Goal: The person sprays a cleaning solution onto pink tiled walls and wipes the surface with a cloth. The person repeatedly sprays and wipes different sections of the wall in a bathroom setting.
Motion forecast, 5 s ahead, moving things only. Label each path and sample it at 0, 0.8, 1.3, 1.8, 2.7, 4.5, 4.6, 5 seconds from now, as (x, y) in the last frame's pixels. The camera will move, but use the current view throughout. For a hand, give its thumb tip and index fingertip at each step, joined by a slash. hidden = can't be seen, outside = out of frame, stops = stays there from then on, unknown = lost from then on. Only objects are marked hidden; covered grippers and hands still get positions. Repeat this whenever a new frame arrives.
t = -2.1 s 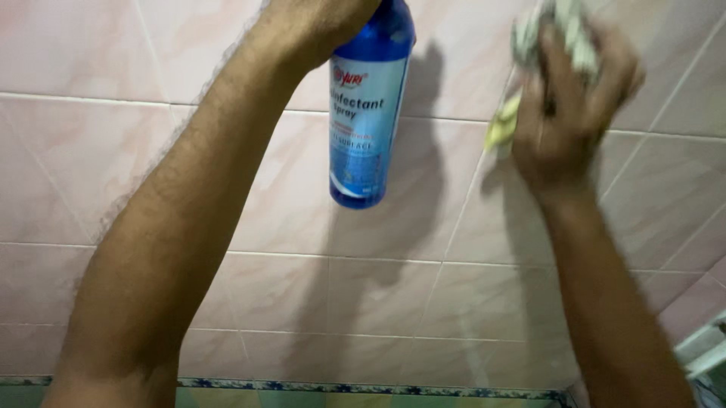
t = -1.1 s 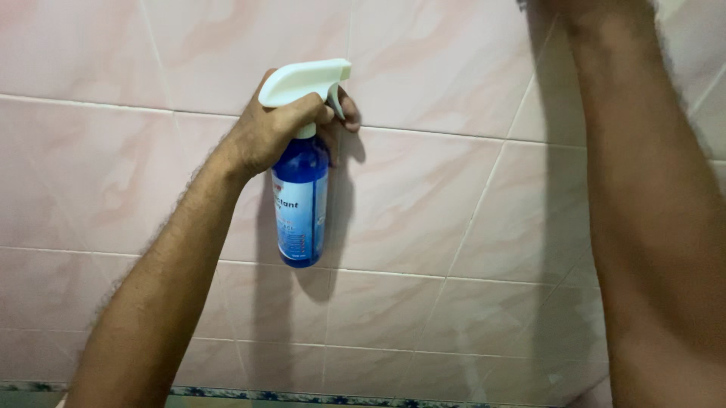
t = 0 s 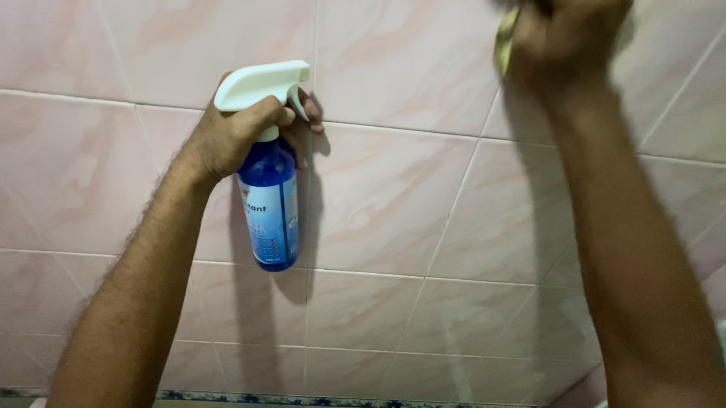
blue disinfectant spray bottle: (268, 170) (268, 176) (269, 179) (267, 180) (270, 181) (261, 184) stops
off-white and yellow cleaning cloth: (507, 36) (450, 64) (415, 81) (415, 31) outside hidden hidden hidden
left hand: (287, 114)/(310, 110) (289, 109)/(306, 120) (297, 116)/(305, 131) (293, 112)/(315, 117) (297, 112)/(322, 108) (286, 119)/(314, 119) stops

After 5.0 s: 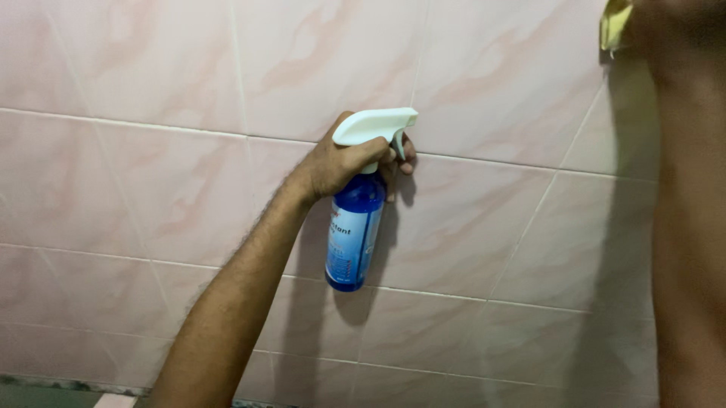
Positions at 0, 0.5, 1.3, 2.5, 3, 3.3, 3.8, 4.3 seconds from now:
off-white and yellow cleaning cloth: hidden (468, 65) (475, 73) (480, 143) (490, 147) (527, 89) (512, 173) (559, 96)
left hand: (387, 152)/(407, 152) (382, 150)/(411, 136) (385, 157)/(411, 150) (387, 157)/(406, 158) (386, 158)/(400, 163) (388, 157)/(402, 162) stops

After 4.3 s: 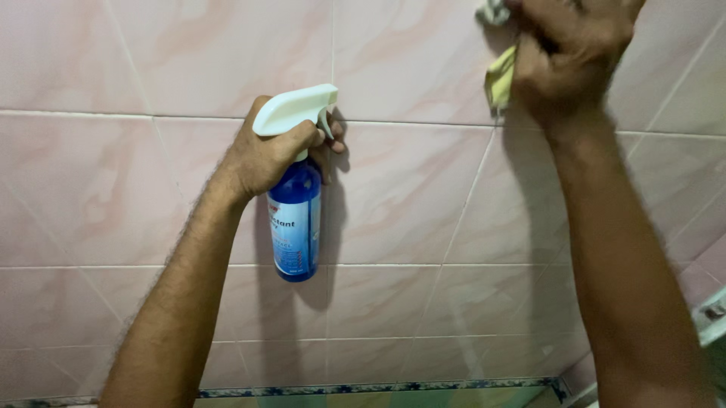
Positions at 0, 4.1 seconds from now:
off-white and yellow cleaning cloth: (500, 45) outside
right hand: (539, 31)/(513, 14) outside

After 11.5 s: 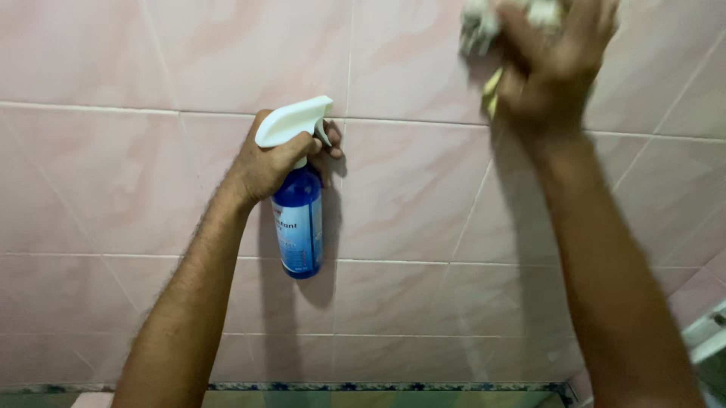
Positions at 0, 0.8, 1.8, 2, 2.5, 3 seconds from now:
blue disinfectant spray bottle: (296, 190) (382, 252) (350, 246) (311, 231) (352, 137) (361, 135)
off-white and yellow cleaning cloth: (497, 25) (447, 238) (429, 338) (429, 293) (550, 138) (467, 17)
left hand: (313, 142)/(330, 142) (395, 246)/(394, 244) (376, 255)/(357, 262) (344, 193)/(329, 199) (377, 54)/(375, 69) (385, 62)/(388, 77)
right hand: (476, 56)/(488, 30) (454, 246)/(450, 229) (414, 306)/(408, 291) (430, 292)/(427, 275) (544, 154)/(559, 122) (469, 32)/(469, 13)

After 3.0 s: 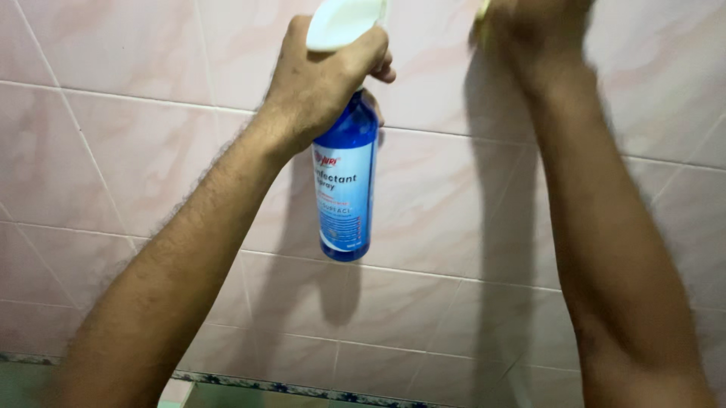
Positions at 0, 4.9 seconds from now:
blue disinfectant spray bottle: (346, 134) (346, 150)
off-white and yellow cleaning cloth: (482, 17) (490, 37)
left hand: (377, 43)/(383, 67) (381, 74)/(392, 89)
right hand: (484, 34)/(484, 12) (457, 94)/(476, 58)

